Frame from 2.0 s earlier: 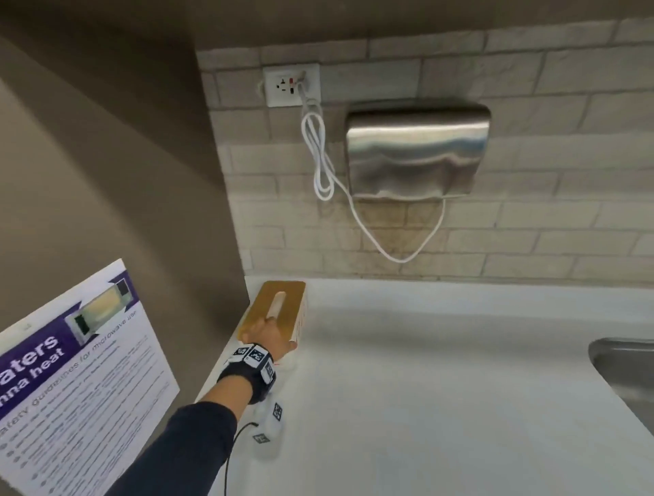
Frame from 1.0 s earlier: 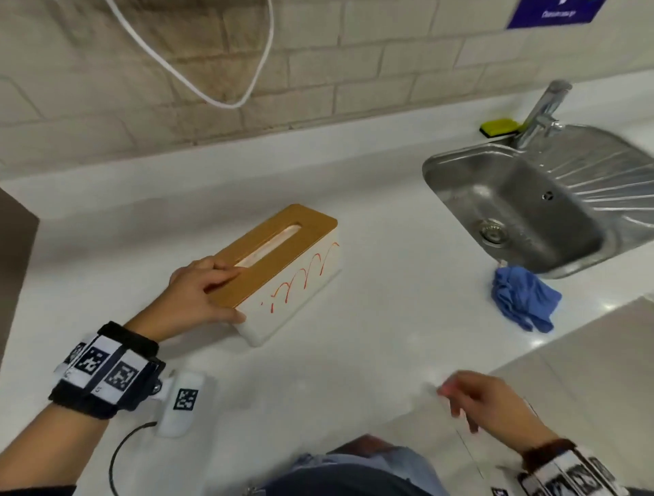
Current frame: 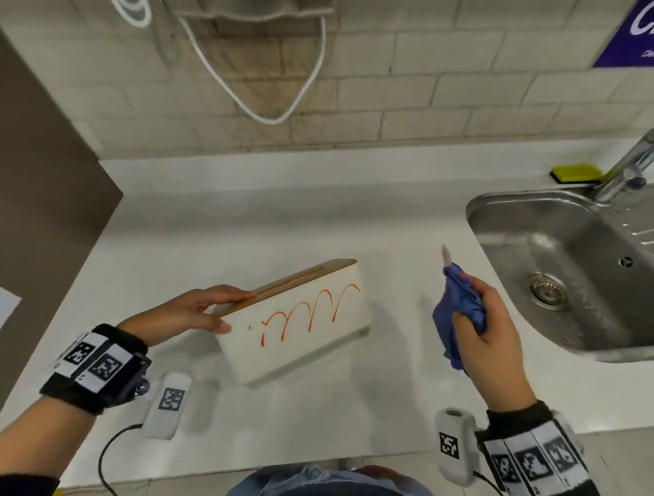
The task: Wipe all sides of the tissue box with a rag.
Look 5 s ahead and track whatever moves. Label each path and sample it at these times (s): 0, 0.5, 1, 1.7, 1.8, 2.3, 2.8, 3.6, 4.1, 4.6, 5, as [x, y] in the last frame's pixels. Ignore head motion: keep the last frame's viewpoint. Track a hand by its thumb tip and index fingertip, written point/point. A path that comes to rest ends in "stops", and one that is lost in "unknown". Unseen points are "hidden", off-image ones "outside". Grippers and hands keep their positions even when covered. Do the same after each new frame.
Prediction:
white tissue box with wooden lid: [294, 317] [276, 309] [281, 302] [285, 300] [286, 302] [280, 306] [276, 303] [253, 311] [247, 297] [248, 310] [242, 296]
blue rag: [457, 312] [338, 278] [310, 289] [276, 336] [285, 342] [364, 301] [260, 321] [367, 324] [265, 319] [333, 338] [356, 334]
left hand: [231, 333]/[258, 299] [235, 277]/[263, 280] [219, 272]/[258, 285] [224, 272]/[261, 279] [226, 274]/[260, 280] [229, 279]/[257, 279] [216, 274]/[252, 285] [214, 316]/[238, 283] [200, 265]/[226, 269] [215, 324]/[234, 272] [224, 335]/[232, 282]
right hand: [461, 308]/[455, 274] [334, 283]/[336, 254] [293, 285]/[293, 261] [265, 333]/[257, 336] [271, 334]/[263, 338] [389, 264]/[374, 266] [231, 316]/[220, 317] [363, 292]/[355, 292] [245, 317]/[236, 306] [332, 313]/[314, 317] [362, 302]/[353, 300]

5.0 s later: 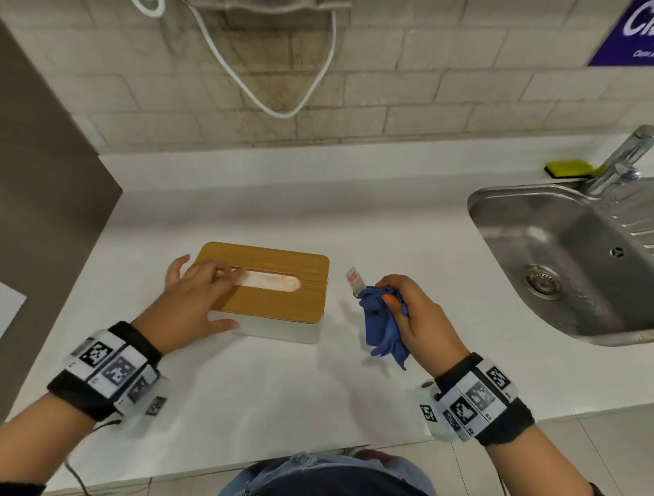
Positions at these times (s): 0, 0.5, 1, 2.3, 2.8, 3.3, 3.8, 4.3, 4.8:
white tissue box with wooden lid: [260, 289] [256, 283] [241, 277] [234, 271] [249, 274] [250, 287] [255, 289] [284, 307] [235, 285]
blue rag: [382, 322] [382, 329] [265, 248] [291, 261] [244, 263] [306, 296] [295, 281] [362, 294] [349, 305]
left hand: [244, 328]/[248, 276] [317, 299]/[303, 261] [216, 247]/[240, 232] [200, 235]/[235, 227] [209, 244]/[244, 241] [218, 253]/[253, 239] [221, 258]/[256, 244] [258, 297]/[280, 251] [238, 338]/[252, 286]
right hand: [385, 292]/[378, 289] [390, 339]/[358, 304] [254, 260]/[252, 227] [279, 297]/[272, 305] [234, 301]/[211, 299] [321, 296]/[313, 304] [308, 288]/[299, 290] [385, 301]/[360, 297] [388, 330]/[351, 310]

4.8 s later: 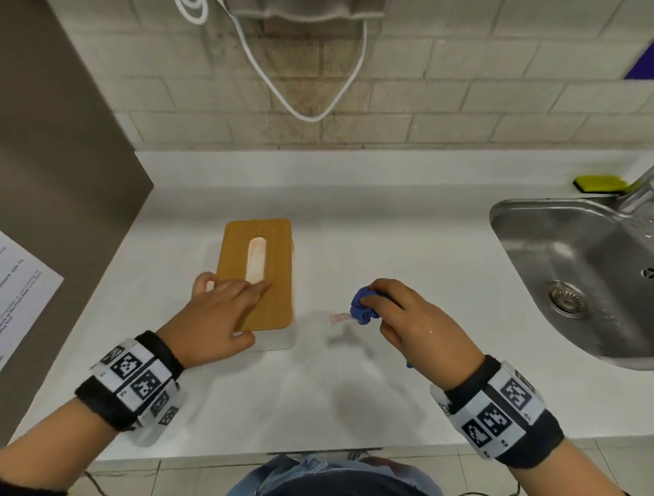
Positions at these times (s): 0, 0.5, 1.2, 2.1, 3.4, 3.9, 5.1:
white tissue box with wooden lid: [255, 280] [262, 288] [258, 302] stops
blue rag: [366, 306] [341, 290] [317, 276] [387, 287] [301, 264] [283, 299] [310, 359]
left hand: [255, 331]/[272, 282] [240, 304]/[249, 271] [213, 304]/[233, 280] [211, 303]/[233, 277] [213, 303]/[234, 279] stops
right hand: [404, 333]/[368, 311] [369, 303]/[340, 291] [335, 301]/[313, 281] [421, 238]/[414, 236] [312, 277]/[297, 252] [296, 316]/[279, 279] [303, 367]/[293, 368]

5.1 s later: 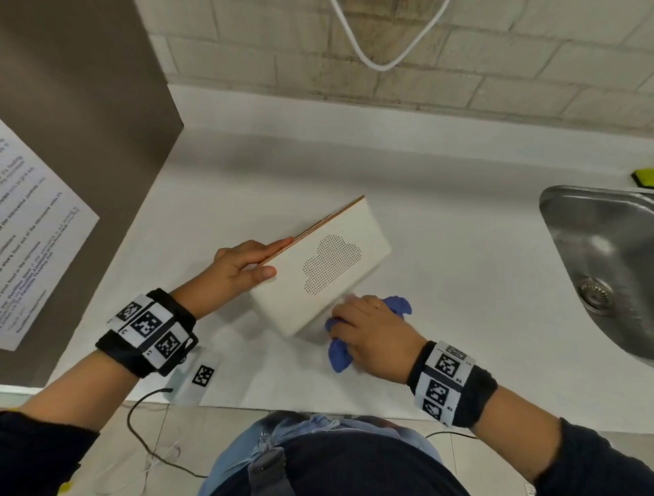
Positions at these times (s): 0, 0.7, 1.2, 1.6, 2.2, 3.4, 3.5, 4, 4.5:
white tissue box with wooden lid: [320, 265] [309, 249] [325, 241] [285, 232] [264, 220] [282, 215] [284, 219] [291, 219] [327, 264]
blue rag: [358, 329] [438, 311] [444, 262] [310, 198] [285, 203] [295, 253] [308, 266] [303, 251] [418, 256]
left hand: [274, 266]/[287, 235] [308, 286]/[318, 237] [357, 254]/[361, 208] [260, 206]/[283, 177] [234, 191]/[260, 172] [240, 191]/[271, 173] [241, 192]/[273, 173] [247, 194]/[278, 177] [328, 290]/[354, 238]
right hand: [352, 336]/[338, 336] [425, 303]/[432, 301] [435, 252]/[432, 251] [302, 187]/[296, 179] [253, 222]/[256, 221] [246, 265]/[259, 267] [276, 272]/[287, 271] [238, 273]/[251, 268] [416, 244]/[409, 254]

